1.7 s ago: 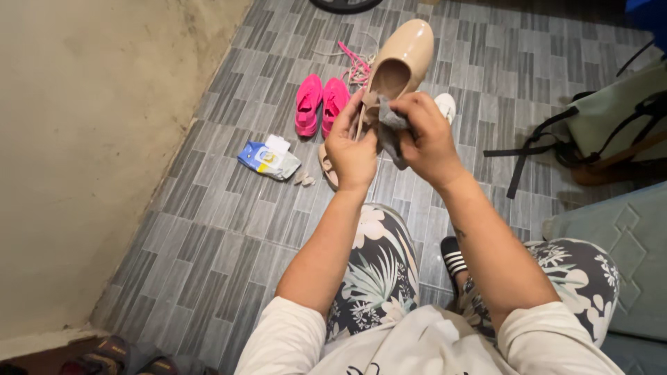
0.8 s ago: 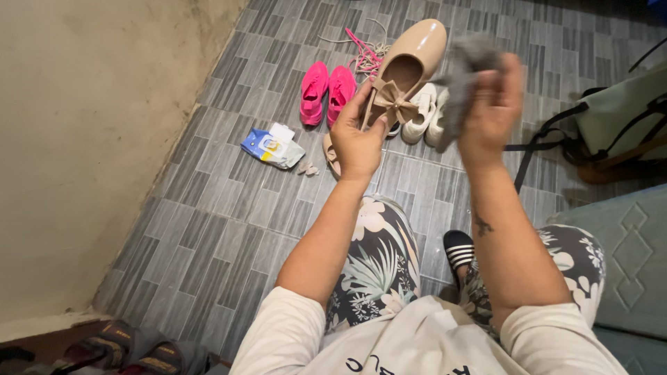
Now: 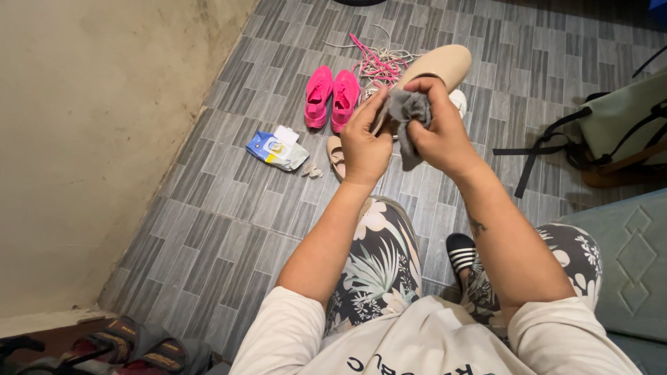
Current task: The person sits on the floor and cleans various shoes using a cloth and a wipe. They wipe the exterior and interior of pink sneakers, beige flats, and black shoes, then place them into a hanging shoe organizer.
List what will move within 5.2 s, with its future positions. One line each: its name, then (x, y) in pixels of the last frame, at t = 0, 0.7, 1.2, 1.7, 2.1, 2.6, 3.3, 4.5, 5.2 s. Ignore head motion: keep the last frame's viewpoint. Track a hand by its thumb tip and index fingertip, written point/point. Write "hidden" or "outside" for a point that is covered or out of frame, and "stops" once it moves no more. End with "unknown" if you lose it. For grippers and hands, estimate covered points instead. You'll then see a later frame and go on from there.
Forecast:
beige flat shoe with bow: (425, 79) (420, 92) (415, 88) (415, 92) (407, 94) (405, 90) (377, 90) (417, 88) (390, 163)
gray cleaning cloth: (409, 117) (521, 90) (424, 100) (398, 149) (405, 163) (411, 95) (375, 152) (437, 125) (384, 134)
left hand: (390, 123)/(385, 87) (392, 127)/(381, 95) (397, 123)/(388, 105) (381, 129)/(377, 104) (385, 126)/(389, 115) (385, 122)/(387, 107) (369, 123)/(372, 106) (419, 159)/(418, 141) (393, 168)/(389, 176)
right hand: (415, 121)/(411, 88) (559, 82)/(523, 71) (419, 115)/(439, 78) (391, 165)/(396, 127) (404, 170)/(393, 167) (425, 91)/(429, 85) (388, 148)/(381, 140) (435, 128)/(442, 96) (405, 145)/(395, 135)

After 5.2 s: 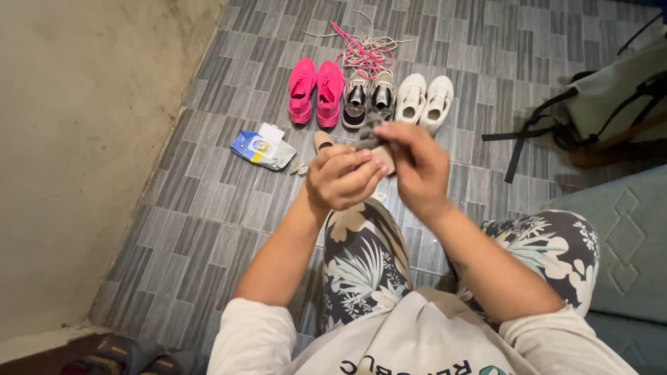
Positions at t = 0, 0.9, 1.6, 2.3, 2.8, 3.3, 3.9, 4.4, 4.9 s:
beige flat shoe with bow: (379, 159) (384, 138) (335, 83) (306, 77) (344, 64) (443, 18) (377, 94) (373, 90) (347, 99)
gray cleaning cloth: (372, 130) (397, 119) (419, 105) (377, 114) (448, 57) outside outside (420, 80) (358, 52)
left hand: (383, 165)/(380, 173) (382, 147)/(386, 144) (282, 80)/(283, 87) (255, 60)/(266, 54) (293, 61)/(304, 47) (389, 84)/(351, 48) (406, 94)/(329, 79) (404, 93)/(333, 75) (330, 79)/(278, 64)
right hand: (394, 141)/(383, 131) (406, 154)/(409, 136) (435, 107)/(417, 89) (399, 105)/(392, 92) (469, 54)/(473, 34) outside outside (428, 101)/(420, 92) (398, 74)/(380, 35)

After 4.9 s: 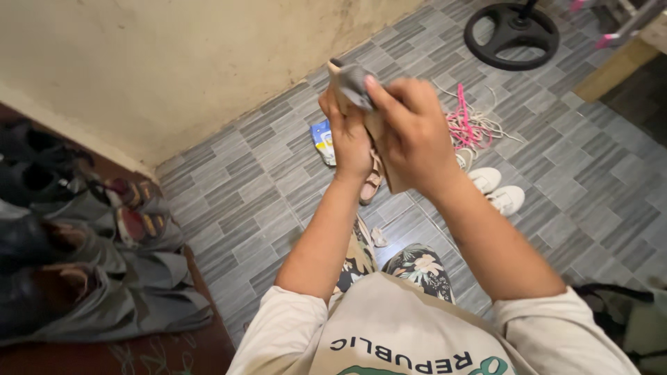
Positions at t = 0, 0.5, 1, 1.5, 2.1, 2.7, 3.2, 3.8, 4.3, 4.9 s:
beige flat shoe with bow: (367, 123) (398, 135) (403, 151) (393, 153) (381, 154) (279, 208) (196, 257) (150, 240) (147, 252) (134, 281)
gray cleaning cloth: (355, 86) (450, 120) (446, 165) (436, 151) (458, 151) (356, 241) (255, 241) (201, 235) (193, 244) hidden
gray hanging shoe organizer: (89, 248) (89, 248) (89, 248) (89, 248) (89, 248) (89, 248) (89, 248) (81, 323) (105, 307) (38, 318)
left hand: (357, 100)/(340, 74) (380, 104)/(361, 89) (389, 128)/(362, 114) (358, 128)/(358, 119) (326, 140)/(334, 126) (215, 257)/(223, 226) (158, 299)/(165, 285) (196, 296)/(152, 305) (215, 286)/(177, 278) (187, 281)/(180, 281)
right hand: (384, 119)/(366, 82) (479, 142)/(470, 117) (464, 183)/(451, 175) (459, 171)/(440, 155) (479, 170)/(475, 155) (345, 239)/(334, 207) (201, 214)/(205, 224) (155, 218)/(161, 216) (156, 237)/(158, 231) (133, 288)/(132, 266)

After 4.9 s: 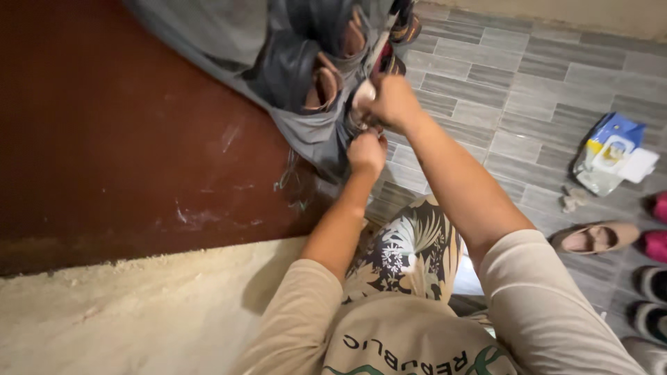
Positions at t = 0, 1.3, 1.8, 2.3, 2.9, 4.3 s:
beige flat shoe with bow: (363, 101) (527, 39) stops
gray cleaning cloth: hidden (487, 97) (475, 129) (478, 122) (461, 154) (443, 108)
gray hanging shoe organizer: (297, 73) (452, 12) (484, 14) (498, 6) (467, 14) (464, 39)
left hand: (382, 137)/(377, 133) (430, 82)/(422, 86) (431, 82)/(431, 88) (433, 77)/(434, 85) (440, 80)/(439, 83) (404, 88)/(410, 102)
right hand: (359, 105)/(370, 88) (493, 110)/(506, 83) (476, 142)/(485, 123) (483, 128)/(481, 108) (469, 158)/(466, 145) (461, 123)/(455, 109)

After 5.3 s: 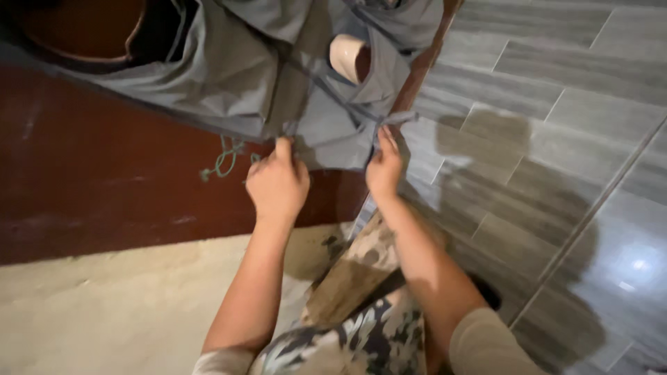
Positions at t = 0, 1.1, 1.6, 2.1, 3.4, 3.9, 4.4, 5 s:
gray cleaning cloth: (396, 130) outside outside (361, 124) (407, 147) outside outside (415, 199)
gray hanging shoe organizer: (261, 68) (256, 24) (260, 37) (263, 69) (445, 168) stops
left hand: (296, 159)/(288, 142) (298, 143)/(287, 94) (295, 163)/(292, 146) (342, 162)/(333, 138) (396, 137)/(393, 117) outside/(654, 234) outside (368, 190)/(328, 160)
right hand: (385, 154)/(382, 126) (341, 27)/outside (323, 75)/(320, 33) (389, 135)/(397, 107) (423, 155)/(415, 142) outside outside (408, 185)/(408, 167)

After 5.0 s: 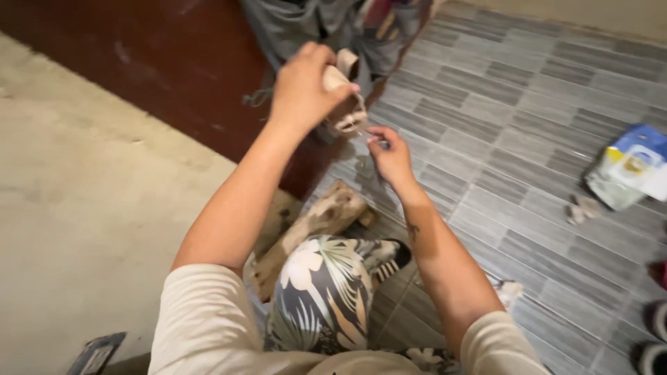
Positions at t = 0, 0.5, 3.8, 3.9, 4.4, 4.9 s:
beige flat shoe with bow: (343, 102) (228, 80) hidden hidden (337, 130) (337, 130)
gray cleaning cloth: (373, 154) (347, 152) (300, 134) (299, 133) hidden hidden
black leather shoe: hidden hidden hidden hidden (494, 121) (472, 195)
gray hanging shoe organizer: (323, 31) (283, 47) (296, 70) (297, 70) (329, 62) (329, 62)
left hand: (353, 93)/(333, 66) (269, 81)/(239, 70) unknown
right hand: (369, 142)/(371, 129) (312, 142)/(305, 128) (297, 133)/(296, 107) (298, 135)/(297, 107) (526, 118)/(530, 106) (493, 189)/(509, 190)

